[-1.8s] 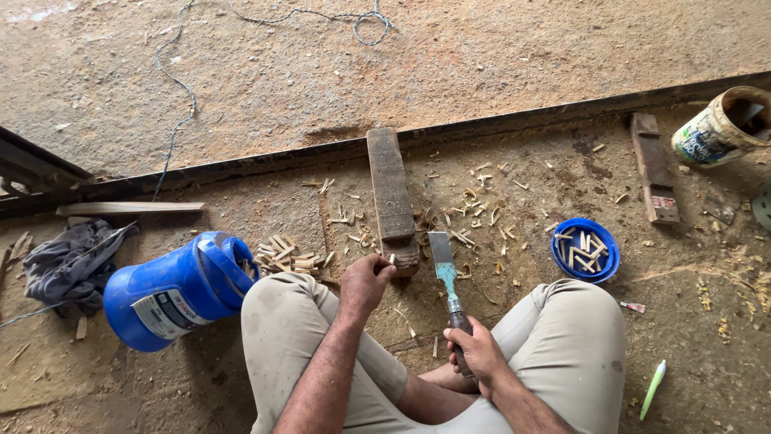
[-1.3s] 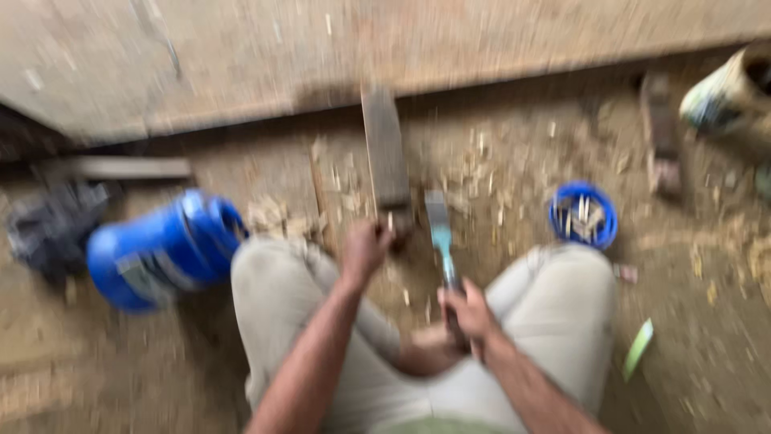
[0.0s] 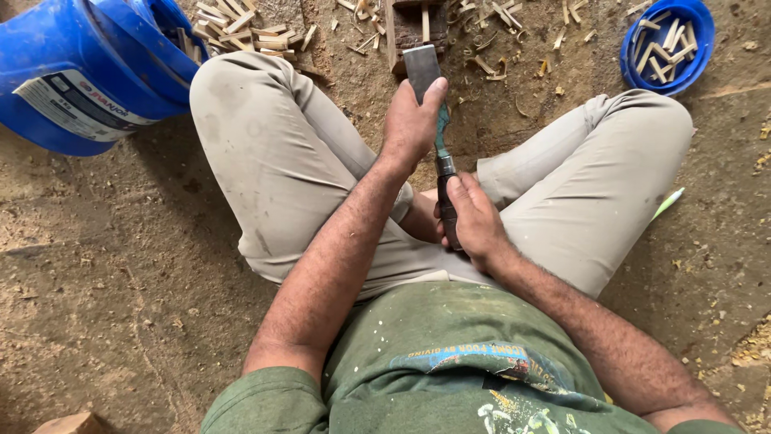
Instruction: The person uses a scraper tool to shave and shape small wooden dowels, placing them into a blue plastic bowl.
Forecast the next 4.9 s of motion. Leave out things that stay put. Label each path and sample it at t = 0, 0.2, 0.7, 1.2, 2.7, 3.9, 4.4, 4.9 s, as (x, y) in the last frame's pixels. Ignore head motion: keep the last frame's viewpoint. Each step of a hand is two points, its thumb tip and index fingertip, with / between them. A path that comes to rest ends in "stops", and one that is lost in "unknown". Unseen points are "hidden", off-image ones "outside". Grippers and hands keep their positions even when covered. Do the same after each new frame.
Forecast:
chisel with teal blade and dark wooden handle: (440, 145) (443, 143) (443, 141) (445, 141) (441, 134) (438, 124) (435, 101) (463, 115)
left hand: (443, 79)/(436, 93) (446, 80)/(434, 91) (444, 78)/(432, 85) (447, 78)/(435, 84) (443, 102)/(448, 124) (440, 118)/(454, 147) (438, 90)/(450, 120) (424, 88)/(424, 94)
right hand: (455, 178)/(443, 189) (458, 177)/(444, 189) (458, 175)/(442, 187) (459, 176)/(444, 186) (455, 171)/(443, 162) (453, 172)/(445, 160) (457, 136)/(435, 157) (477, 147)/(456, 165)

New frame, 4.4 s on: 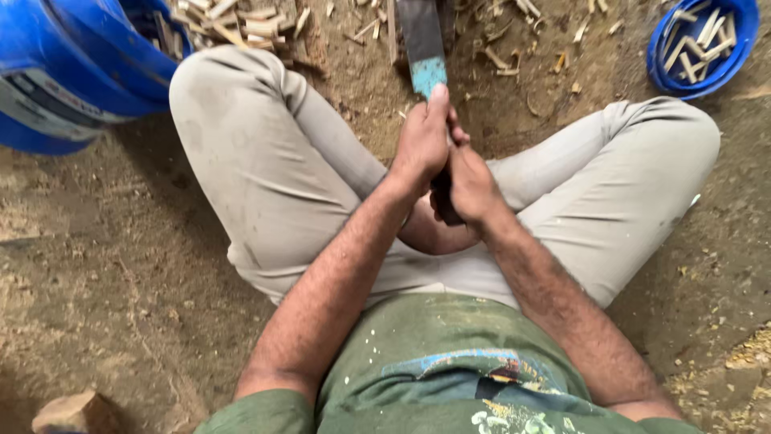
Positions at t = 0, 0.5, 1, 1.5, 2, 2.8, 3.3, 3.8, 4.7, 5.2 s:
chisel with teal blade and dark wooden handle: (434, 102) (462, 124) (515, 134) (511, 153) (514, 166) (522, 165) (524, 171) (463, 157) (445, 127) (444, 112)
small wooden dowel: hidden hidden hidden (429, 45) (440, 67) (443, 73) (438, 42) (433, 9) stops
left hand: (436, 90)/(450, 123) (419, 94)/(420, 98) (435, 34)/(421, 34) (435, 59)/(418, 65) (448, 78)/(435, 81) (452, 83)/(436, 97) (449, 74)/(430, 97) (457, 72)/(444, 86) (450, 106)/(467, 137) (448, 83)/(464, 121)
right hand: (456, 143)/(433, 164) (477, 160)/(454, 177) (525, 164)/(495, 167) (492, 189)/(503, 187) (497, 198)/(503, 195) (503, 203)/(509, 196) (511, 208)/(519, 199) (479, 201)/(472, 185) (465, 177)/(454, 163) (459, 156)/(455, 135)

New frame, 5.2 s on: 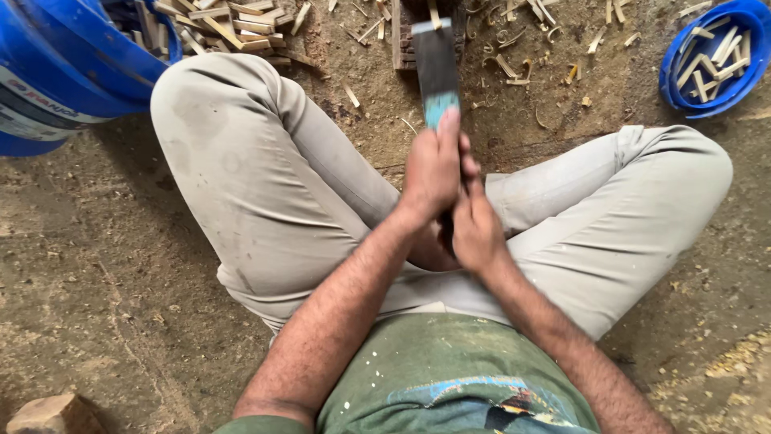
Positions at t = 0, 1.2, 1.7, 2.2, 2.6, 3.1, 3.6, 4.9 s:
chisel with teal blade and dark wooden handle: (443, 130) (496, 156) (491, 162) (481, 176) (452, 171) (449, 143) (433, 117) (497, 152)
small wooden dowel: (434, 13) (423, 35) (417, 42) (433, 48) (433, 48) hidden hidden (445, 75)
left hand: (449, 102)/(464, 141) (420, 49)/(407, 59) (420, 50)/(403, 59) (442, 65)/(394, 50) (459, 78)/(372, 41) (469, 39)/outside outside (416, 53)/(410, 33)
right hand: (459, 176)/(453, 152) (513, 181)/(479, 184) (506, 185)/(474, 188) (493, 213)/(472, 201) (467, 211)/(450, 208) (455, 184)/(443, 176) (445, 147)/(432, 157) (510, 170)/(479, 177)

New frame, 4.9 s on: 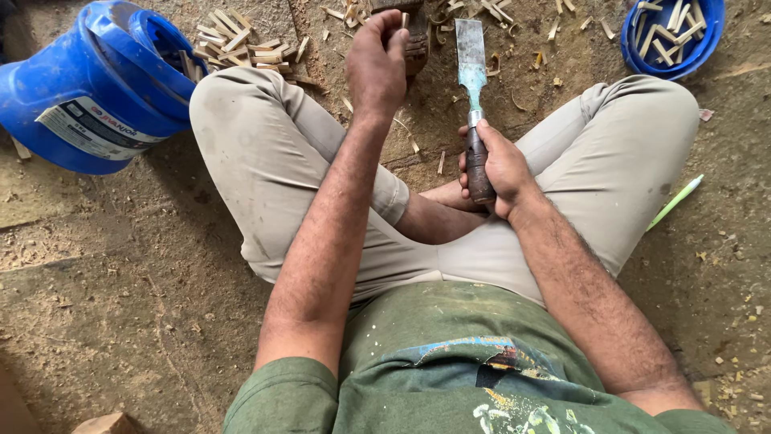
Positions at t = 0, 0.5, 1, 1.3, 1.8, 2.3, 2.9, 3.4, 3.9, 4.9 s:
chisel with teal blade and dark wooden handle: (475, 108) (474, 111) (475, 107) (453, 126) (438, 130) (445, 120) (497, 104) (494, 141) (499, 156) (499, 144)
small wooden dowel: (405, 20) (404, 21) (401, 14) outside outside outside outside hidden hidden (431, 44)
left hand: (403, 33)/(398, 19) (412, 33)/(394, 36) (415, 19)/(394, 31) (426, 27)/(370, 19) (447, 47)/(384, 33) (461, 28)/outside (395, 9)/(359, 6) (431, 27)/(415, 9) (454, 74)/(447, 82) (439, 28)/(419, 42)
right hand: (486, 122)/(462, 134) (483, 124)/(462, 136) (486, 122)/(462, 134) (466, 149)/(450, 158) (449, 152)/(439, 165) (453, 144)/(440, 154) (512, 129)/(477, 146) (507, 158)/(492, 186) (506, 174)/(491, 186) (509, 164)/(485, 174)

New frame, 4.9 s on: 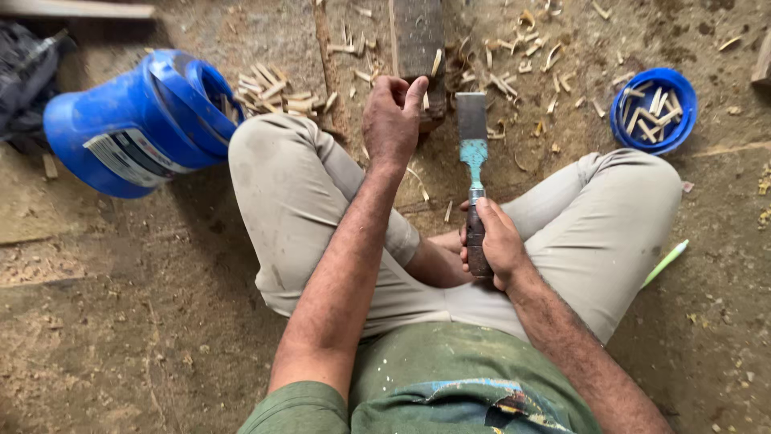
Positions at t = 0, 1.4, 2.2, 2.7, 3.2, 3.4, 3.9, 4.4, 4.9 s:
chisel with teal blade and dark wooden handle: (476, 183) (420, 145) (482, 167) (496, 152) (484, 162) (520, 172) (529, 183) (526, 181) (515, 158)
small wooden dowel: (425, 99) hidden (426, 109) hidden hidden hidden hidden (438, 146) (429, 132)
left hand: (426, 85)/(408, 95) (428, 65)/(356, 36) (423, 120)/(417, 105) (419, 25)/(420, 19) (309, 15)/(310, 15) (396, 35)/(402, 43) (498, 161)/(498, 157) (434, 156)/(433, 149) (420, 130)/(425, 120)
right hand: (485, 201)/(464, 209) (423, 158)/(416, 174) (469, 200)/(481, 187) (482, 169)/(501, 151) (469, 193)/(478, 188) (501, 203)/(508, 193) (519, 206)/(518, 204) (516, 202)/(517, 199) (502, 183)/(505, 179)

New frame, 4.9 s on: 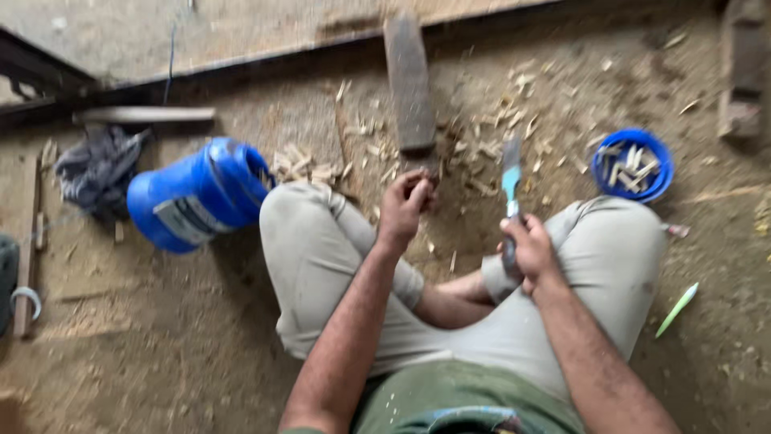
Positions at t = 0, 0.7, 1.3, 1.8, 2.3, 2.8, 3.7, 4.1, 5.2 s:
chisel with teal blade and dark wooden handle: (512, 203) (507, 200) (505, 185) (493, 188) (436, 222) (430, 204) (489, 220) (483, 218) (490, 236)
small wooden dowel: (431, 185) (421, 170) hidden hidden (408, 138) (408, 138) (411, 163) (426, 154) (427, 177)
left hand: (425, 183)/(428, 175) (426, 183)/(421, 177) (418, 163)/(407, 164) (415, 160)/(408, 164) (427, 164)/(378, 156) (427, 147)/(372, 136) (420, 162)/(407, 157) (426, 169)/(430, 157) (431, 185)/(424, 182)
right hand: (503, 224)/(506, 222) (499, 219)/(504, 215) (495, 221)/(497, 206) (491, 224)/(496, 207) (452, 249)/(447, 237) (439, 226)/(434, 226) (502, 237)/(483, 235) (496, 233)/(479, 234) (499, 249)/(487, 253)

